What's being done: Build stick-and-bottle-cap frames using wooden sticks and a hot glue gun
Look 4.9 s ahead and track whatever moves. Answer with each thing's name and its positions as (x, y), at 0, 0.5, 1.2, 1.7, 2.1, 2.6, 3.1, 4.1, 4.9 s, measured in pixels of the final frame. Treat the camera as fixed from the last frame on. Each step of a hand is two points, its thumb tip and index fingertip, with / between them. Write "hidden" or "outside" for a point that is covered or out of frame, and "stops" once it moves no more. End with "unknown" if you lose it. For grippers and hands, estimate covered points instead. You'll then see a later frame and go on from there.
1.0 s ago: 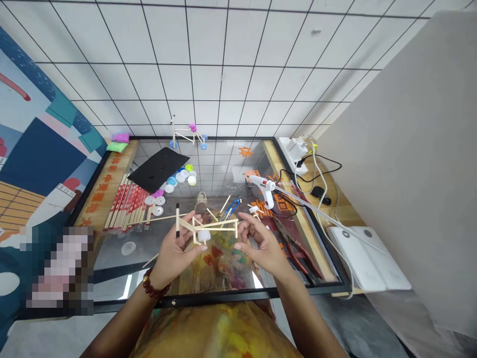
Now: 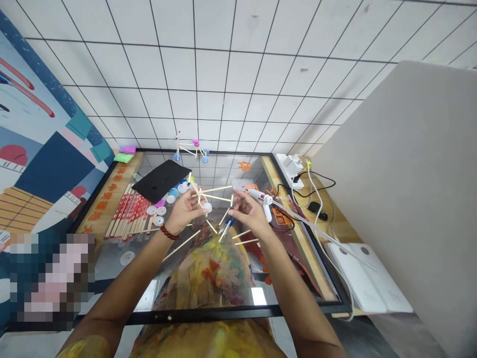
right hand: (229, 213)/(232, 192) (229, 206)/(229, 195) (227, 211)/(229, 193) (226, 212)/(227, 197) (226, 212)/(225, 200) (225, 212)/(228, 195) (226, 208)/(226, 196) (226, 209)/(223, 200) (225, 210)/(223, 202)

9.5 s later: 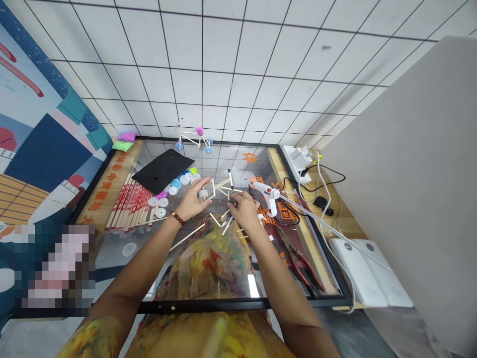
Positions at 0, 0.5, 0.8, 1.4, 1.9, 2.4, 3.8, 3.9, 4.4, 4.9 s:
wooden stick frame with one white bottle cap: (222, 188) (218, 184) (219, 184) (215, 181) (208, 181) (211, 187) (210, 174) (208, 174) (211, 178) (214, 181)
white hot glue gun: (268, 192) (268, 192) (268, 192) (268, 192) (268, 192) (262, 191) hidden (265, 191) (285, 184) (260, 182)
left hand: (212, 200)/(211, 179) (211, 198)/(206, 175) (211, 199)/(206, 176) (209, 196)/(201, 176) (211, 196)/(198, 178) (216, 199)/(203, 180) (204, 180)/(211, 189) (202, 177)/(212, 187) (207, 180)/(213, 186) (210, 186)/(217, 188)
right hand: (230, 204)/(228, 198) (231, 196)/(228, 191) (231, 195)/(228, 193) (264, 213)/(267, 214) (261, 197)/(265, 197) (256, 197)/(253, 193) unknown

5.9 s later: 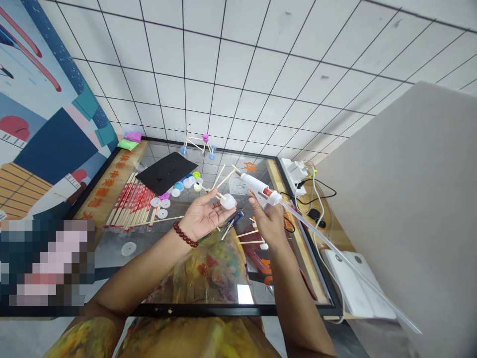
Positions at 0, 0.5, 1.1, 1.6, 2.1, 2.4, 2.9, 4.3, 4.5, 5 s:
wooden stick frame with one white bottle cap: (220, 187) (217, 181) (219, 183) (219, 183) (216, 181) (214, 180) (219, 182) (223, 188) (224, 190) (232, 194)
white hot glue gun: (261, 191) (287, 194) (269, 192) (267, 195) (263, 196) (273, 195) hidden (271, 196) stops
left hand: (217, 191)/(220, 194) (225, 201)/(206, 183) (224, 202)/(207, 182) (222, 201)/(205, 181) (221, 198)/(203, 180) (222, 199)/(202, 180) (221, 199)/(207, 183) (221, 203)/(210, 187) (223, 204)/(212, 188) (227, 209)/(217, 192)
right hand: (250, 198)/(251, 192) (270, 200)/(269, 196) (258, 199)/(260, 193) (257, 201)/(260, 195) (255, 204)/(257, 203) (261, 202)/(260, 202) unknown

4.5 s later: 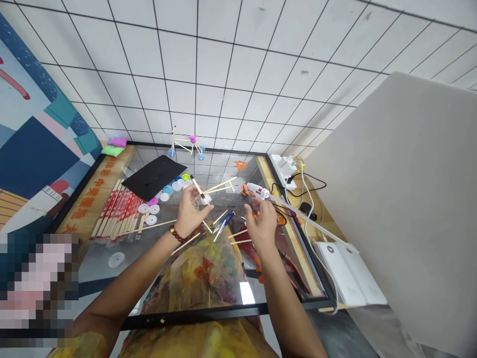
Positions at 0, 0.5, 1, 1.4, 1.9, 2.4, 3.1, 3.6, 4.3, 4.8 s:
left hand: (212, 206)/(200, 191) (216, 211)/(205, 194) (217, 211)/(206, 195) (216, 212)/(206, 195) (216, 212)/(206, 195) (213, 207)/(202, 191) (206, 202)/(195, 185) (202, 203)/(194, 183) (209, 198)/(205, 199) (217, 211)/(209, 190)
right hand: (248, 206)/(252, 199) (238, 201)/(240, 195) (240, 199)/(238, 196) (240, 199)/(237, 196) (239, 200)/(236, 197) (237, 202)/(243, 195) (239, 224)/(231, 221) (219, 235)/(216, 237) (222, 232)/(223, 238) (249, 208)/(251, 208)

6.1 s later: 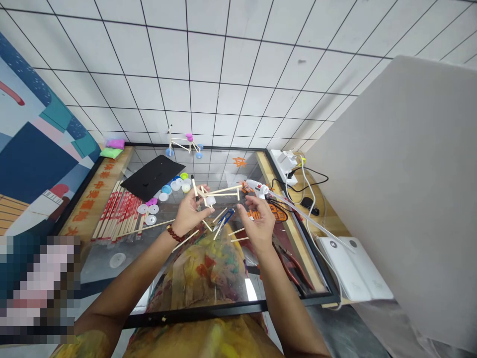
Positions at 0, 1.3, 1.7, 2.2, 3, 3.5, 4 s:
wooden stick frame with one white bottle cap: (215, 194) (208, 189) (209, 187) (180, 173) (190, 175) (206, 186) (219, 197)
left hand: (215, 210)/(207, 189) (210, 207)/(201, 185) (212, 207)/(202, 185) (194, 190)/(182, 178) (200, 194)/(189, 182) (206, 203)/(197, 184) (215, 212)/(209, 192)
right hand: (241, 205)/(244, 200) (245, 213)/(246, 215) (235, 208)/(231, 202) (368, 307)/(376, 316) (250, 237)/(236, 229) (227, 212)/(228, 214) (237, 207)/(243, 201)

